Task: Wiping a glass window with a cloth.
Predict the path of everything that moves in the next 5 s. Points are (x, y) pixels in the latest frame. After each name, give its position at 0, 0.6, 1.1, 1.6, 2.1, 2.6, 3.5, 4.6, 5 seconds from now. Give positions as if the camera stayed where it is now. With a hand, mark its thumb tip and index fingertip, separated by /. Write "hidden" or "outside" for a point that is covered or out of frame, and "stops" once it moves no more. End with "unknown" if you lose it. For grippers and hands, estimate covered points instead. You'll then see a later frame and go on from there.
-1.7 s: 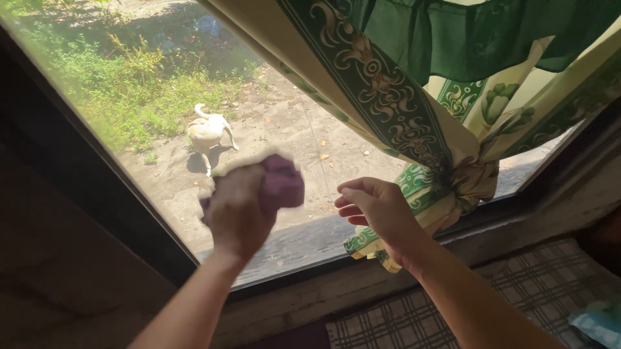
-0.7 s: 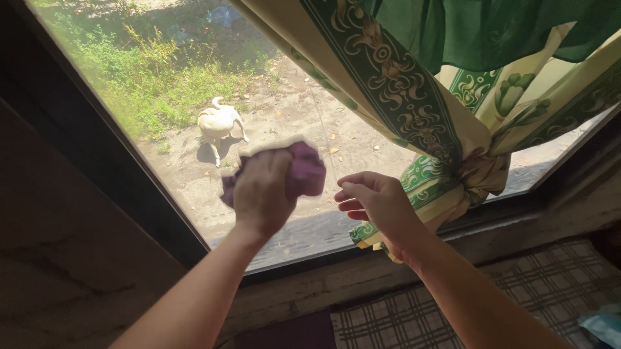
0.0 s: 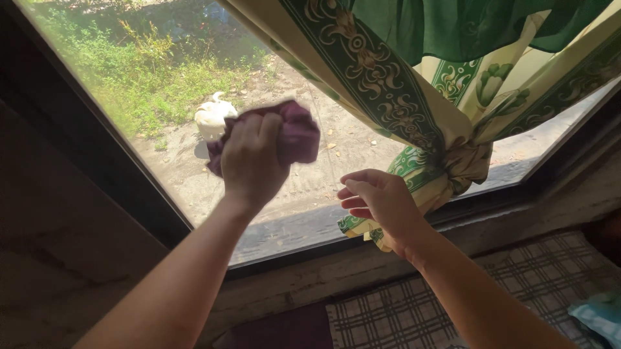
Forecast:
purple cloth: (274, 134) (281, 140) (266, 120) (262, 136) (262, 149) (257, 141) (249, 113) (262, 145) (253, 113)
left hand: (284, 143)/(279, 128) (292, 148)/(290, 135) (275, 129)/(270, 117) (275, 146)/(269, 131) (276, 153)/(270, 134) (267, 150)/(263, 138) (266, 124)/(256, 121) (276, 150)/(269, 138) (268, 123)/(255, 113)
right hand: (350, 183)/(340, 183) (352, 179)/(342, 180) (337, 173)/(328, 174) (327, 172)/(319, 173) (322, 168)/(315, 170) (324, 168)/(316, 171) (327, 170)/(319, 172) (322, 166)/(314, 169) (322, 162)/(313, 163)

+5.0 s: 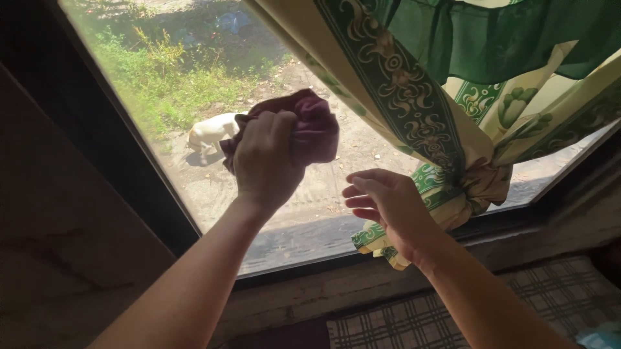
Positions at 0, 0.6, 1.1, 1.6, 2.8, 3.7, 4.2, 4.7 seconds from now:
purple cloth: (291, 128) (298, 170) (300, 172) (298, 176) (289, 151) (268, 179) (270, 179) (263, 206)
left hand: (304, 139)/(294, 128) (314, 175)/(308, 158) (313, 179)/(308, 163) (310, 183)/(305, 166) (298, 159)/(297, 142) (281, 188)/(285, 160) (288, 184)/(297, 170) (290, 217)/(304, 204)
right hand: (357, 181)/(346, 181) (357, 174)/(346, 175) (362, 171)/(350, 172) (366, 165)/(354, 168) (386, 189)/(377, 191) (395, 209)/(387, 200) (379, 189)/(367, 190) (366, 186)/(355, 174)

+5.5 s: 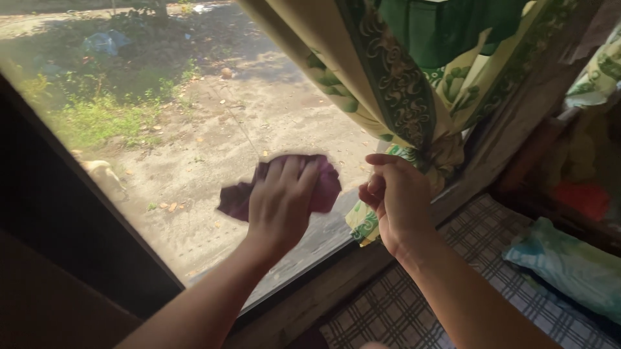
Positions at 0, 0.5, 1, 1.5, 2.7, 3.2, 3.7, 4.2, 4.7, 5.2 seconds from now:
purple cloth: (286, 185) (286, 195) (297, 194) (305, 188) (347, 138) (348, 137) (339, 154) (318, 166) (323, 156) (343, 152)
left hand: (307, 188)/(315, 164) (307, 192)/(310, 182) (318, 196)/(322, 174) (319, 186)/(323, 166) (357, 136)/(357, 128) (355, 139)/(361, 125) (348, 156)/(351, 143) (329, 169)/(330, 159) (334, 155)/(336, 148) (353, 150)/(357, 135)
right hand: (379, 171)/(370, 162) (393, 173)/(384, 165) (393, 176)/(383, 169) (394, 181)/(385, 171) (479, 162)/(469, 156) (476, 161)/(466, 155) (457, 158)/(449, 152) (447, 160)/(439, 155) (443, 159)/(434, 153) (474, 156)/(462, 151)

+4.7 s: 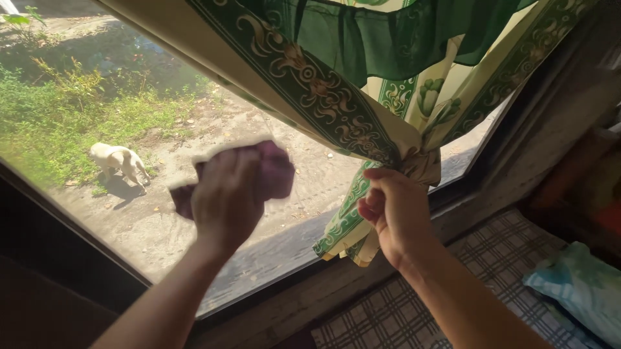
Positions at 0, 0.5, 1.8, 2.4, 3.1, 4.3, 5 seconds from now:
purple cloth: (243, 175) (269, 170) (284, 198) (266, 209) (233, 143) (247, 195) (167, 172)
left hand: (258, 174)/(255, 167) (283, 168)/(284, 152) (303, 196)/(307, 186) (282, 210)/(285, 187) (249, 149)/(239, 141) (256, 208)/(237, 168) (239, 278)/(249, 248)
right hand: (377, 181)/(367, 174) (409, 180)/(396, 174) (449, 186)/(435, 178) (423, 186)/(412, 180) (356, 180)/(345, 172) (243, 203)/(258, 158) (148, 196)/(152, 193)

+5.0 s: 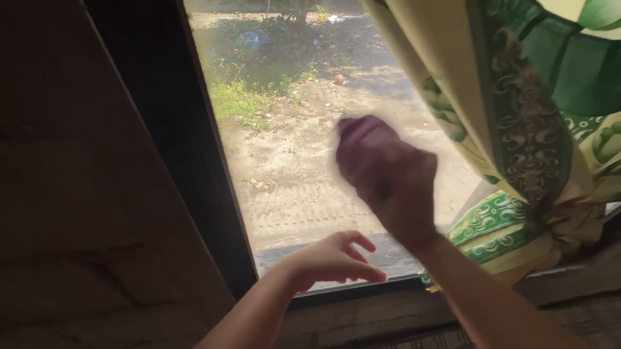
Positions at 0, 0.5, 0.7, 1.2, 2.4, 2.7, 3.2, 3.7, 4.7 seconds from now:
purple cloth: (374, 155) (325, 194) (325, 166) (334, 157) (416, 188) (362, 200) (399, 190) (451, 183) (406, 214)
left hand: (382, 274)/(373, 247) (350, 268)/(341, 251) (341, 270)/(335, 258) (325, 256)/(321, 249) (289, 262)/(287, 254) (303, 258)/(301, 253) (302, 255)/(302, 248) (313, 238)/(313, 235) (348, 232)/(344, 231)
right hand: (345, 172)/(356, 171) (315, 220)/(310, 191) (323, 191)/(318, 160) (326, 177)/(330, 153) (397, 195)/(434, 172) (353, 202)/(374, 190) (381, 191)/(404, 176) (436, 187)/(483, 170) (401, 216)/(420, 198)

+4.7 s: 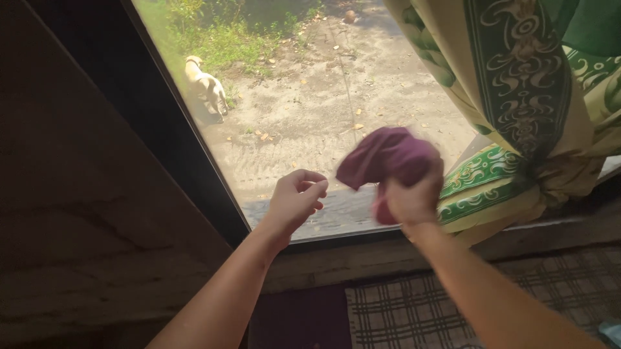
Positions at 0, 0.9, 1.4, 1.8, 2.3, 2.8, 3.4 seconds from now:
purple cloth: (388, 165) (362, 169) (359, 160) (372, 113) (372, 117) (367, 121) (349, 149)
left hand: (326, 184)/(325, 183) (328, 187)/(328, 180) (318, 189)/(319, 182) (311, 189)/(313, 179) (302, 194)/(304, 183) (304, 181)/(303, 179) (298, 179)/(297, 177)
right hand: (383, 167)/(403, 147) (352, 185)/(355, 159) (346, 180)/(349, 153) (359, 121)/(374, 98) (365, 120)/(377, 111) (363, 124)/(370, 120) (339, 161)/(342, 137)

